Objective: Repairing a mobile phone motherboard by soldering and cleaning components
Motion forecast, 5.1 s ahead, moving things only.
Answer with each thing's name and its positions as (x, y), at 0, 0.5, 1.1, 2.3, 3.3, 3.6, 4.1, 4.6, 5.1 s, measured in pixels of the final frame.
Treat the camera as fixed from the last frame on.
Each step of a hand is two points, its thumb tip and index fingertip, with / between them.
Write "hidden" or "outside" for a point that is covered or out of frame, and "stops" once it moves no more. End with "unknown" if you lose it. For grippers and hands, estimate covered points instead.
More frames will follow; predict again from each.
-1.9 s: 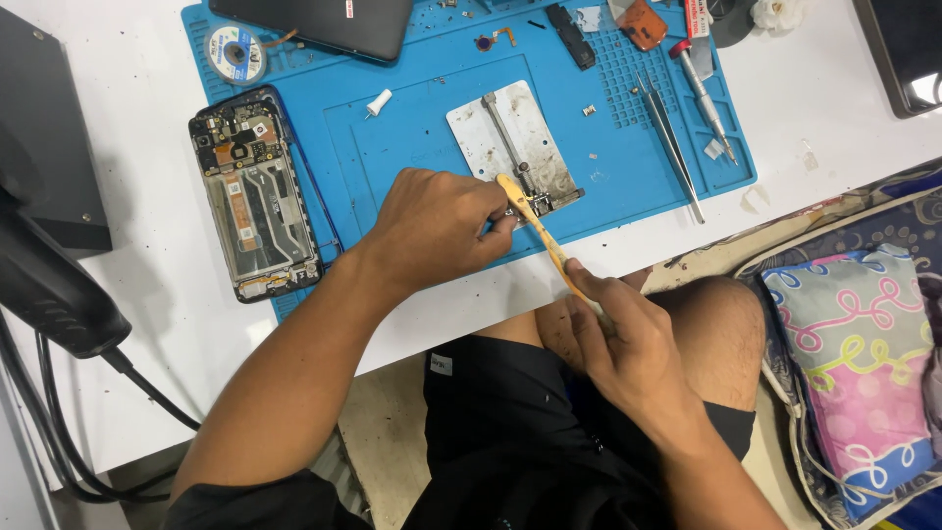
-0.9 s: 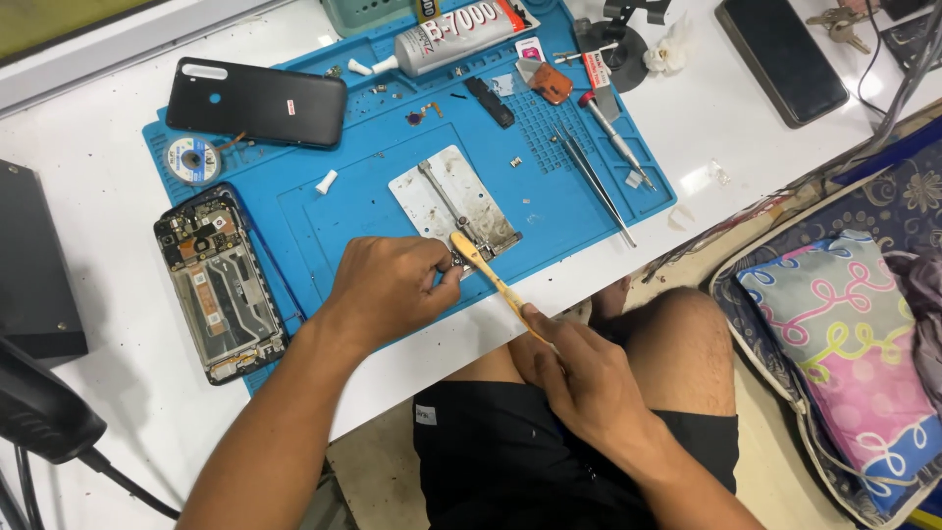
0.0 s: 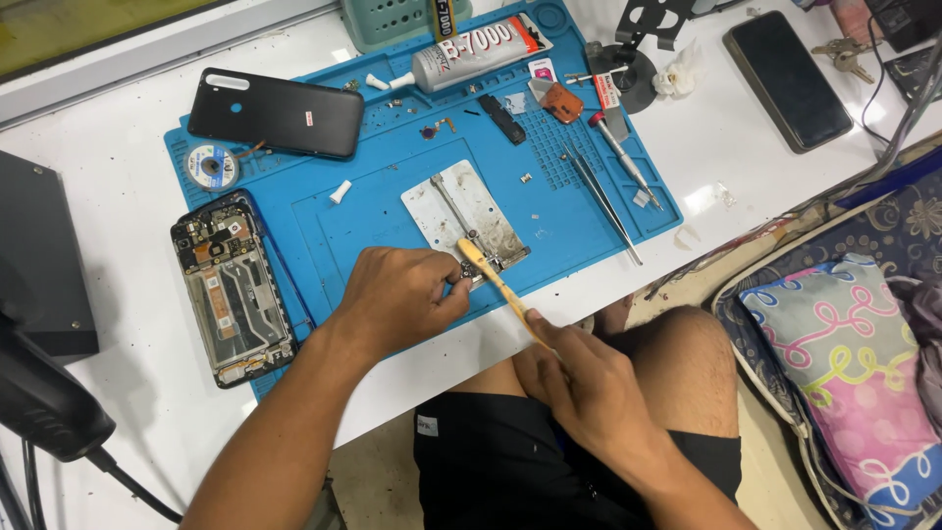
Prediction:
yellow toothbrush: (512, 299) (506, 299) (535, 300) (535, 305) (525, 293) (538, 314) stops
left hand: (462, 280)/(443, 297) (461, 279)/(441, 296) (443, 287)/(438, 301) (459, 277)/(436, 299) (462, 280)/(439, 297) (458, 276)/(447, 293) stops
right hand: (544, 353)/(532, 317) (544, 354)/(530, 315) (564, 355)/(560, 325) (569, 361)/(566, 331) (561, 350)/(551, 315) (569, 365)/(561, 332) (565, 370)/(559, 337) (565, 371)/(557, 335) (561, 365)/(553, 329)

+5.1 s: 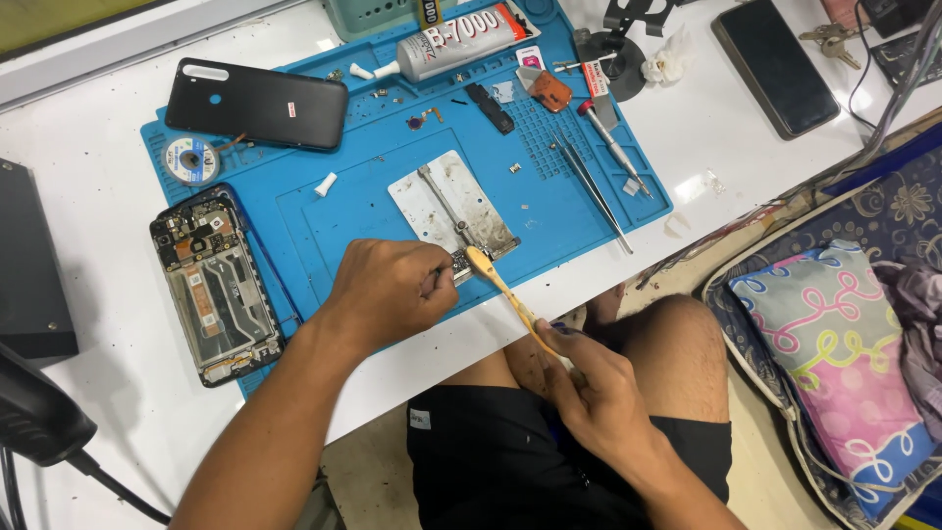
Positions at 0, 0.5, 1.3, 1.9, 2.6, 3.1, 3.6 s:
yellow toothbrush: (520, 308) (516, 299) (512, 294) (521, 300) (513, 293) (498, 293) (496, 303)
right hand: (550, 356)/(542, 320) (549, 350)/(540, 315) (543, 348)/(539, 313) (549, 353)/(545, 322) (541, 341)/(536, 316) (532, 343)/(521, 309) (533, 354)/(520, 318)

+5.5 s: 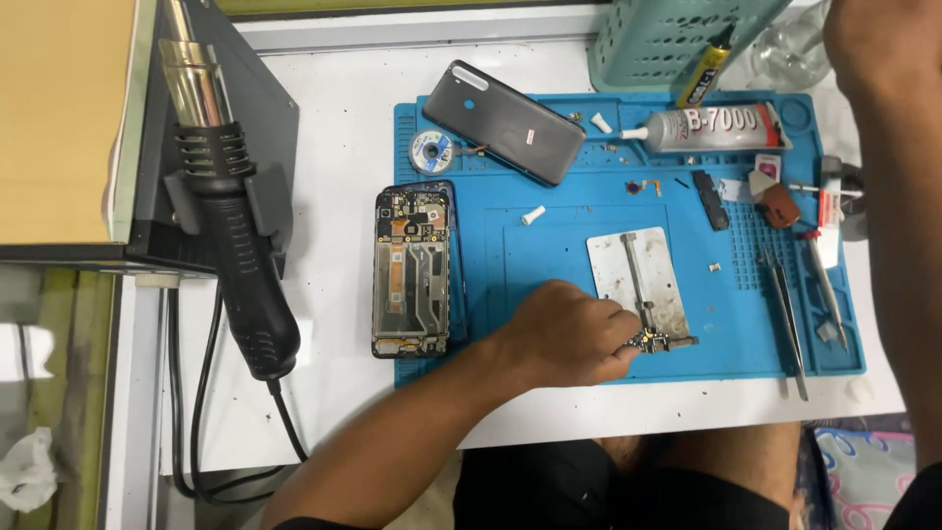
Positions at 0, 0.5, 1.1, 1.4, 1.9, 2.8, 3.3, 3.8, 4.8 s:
small metal charging port: (714, 266) (714, 266) (714, 266) (711, 269) (707, 293) (660, 348) stops
left hand: (625, 342)/(615, 333) (630, 345)/(608, 344) (632, 339)/(603, 343) (627, 331)/(599, 344) (617, 328)/(591, 343) stops
right hand: outside/(839, 23) (878, 336)/(881, 307) (757, 306)/(750, 288) (736, 275)/(720, 260) (725, 296)/(723, 293) (669, 347)/(668, 340) stops

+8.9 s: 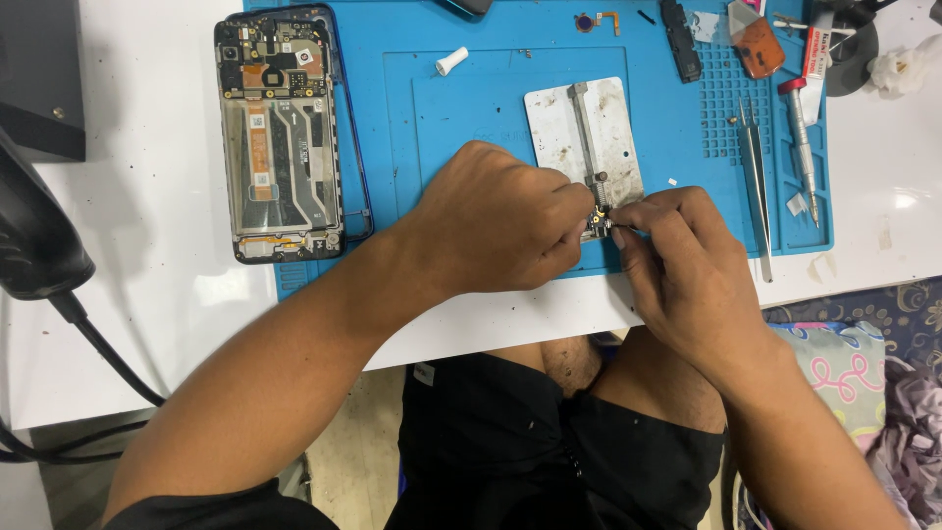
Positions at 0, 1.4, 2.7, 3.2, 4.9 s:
black hot air gun: (26, 230) (26, 230) outside hidden hidden
metal tweezers: (757, 185) (757, 185) (757, 185) (757, 185) (917, 263)
left hand: (564, 213)/(531, 231) (560, 214)/(534, 236) outside/(26, 150) unknown
right hand: (626, 234)/(622, 213) (631, 258)/(647, 221) (698, 262)/(697, 263) (748, 278)/(749, 273) (861, 246)/(859, 242)

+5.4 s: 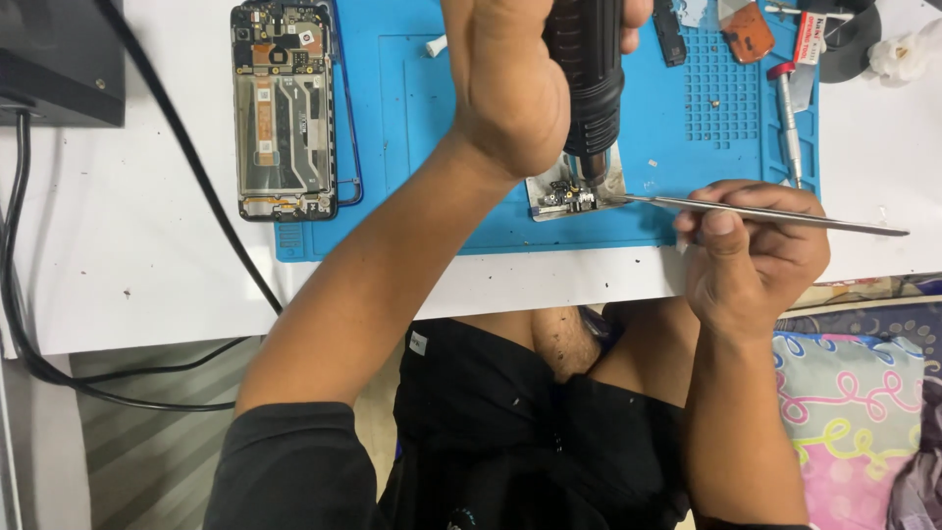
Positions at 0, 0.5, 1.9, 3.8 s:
black hot air gun: (589, 52) (614, 72) hidden (610, 86)
metal tweezers: (762, 213) (734, 237) (715, 238) (711, 245)
left hand: outside outside/(647, 42) unknown
right hand: (719, 212)/(742, 206) (685, 224)/(707, 227) (674, 224)/(698, 229) (674, 226)/(697, 231)

